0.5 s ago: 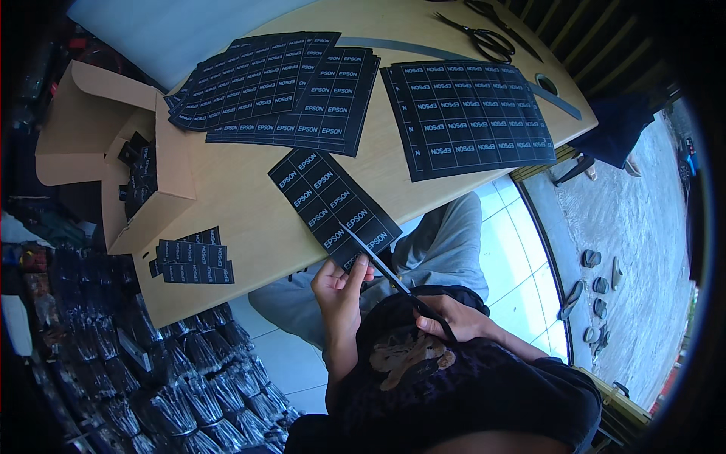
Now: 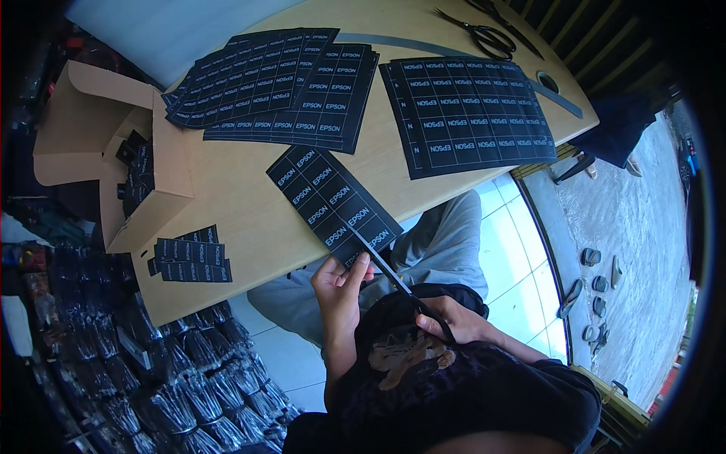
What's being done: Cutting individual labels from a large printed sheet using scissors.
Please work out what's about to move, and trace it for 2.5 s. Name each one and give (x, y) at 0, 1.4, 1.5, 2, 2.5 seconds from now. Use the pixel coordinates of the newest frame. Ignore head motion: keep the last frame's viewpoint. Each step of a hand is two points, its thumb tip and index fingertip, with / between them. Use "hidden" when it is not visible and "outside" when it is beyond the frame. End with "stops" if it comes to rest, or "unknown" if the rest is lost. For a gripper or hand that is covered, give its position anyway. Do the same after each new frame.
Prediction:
black-handled scissors: (398, 284) (383, 270) (383, 269) (380, 265) (373, 255)
left hand: (364, 256)/(362, 252) (365, 255)/(366, 259) (364, 255)/(365, 259) (363, 257)/(364, 261) (367, 266)/(369, 266)
right hand: (417, 320)/(415, 324) (399, 312)/(402, 317) (399, 311)/(405, 319) (397, 310)/(404, 318) (390, 304)/(388, 306)

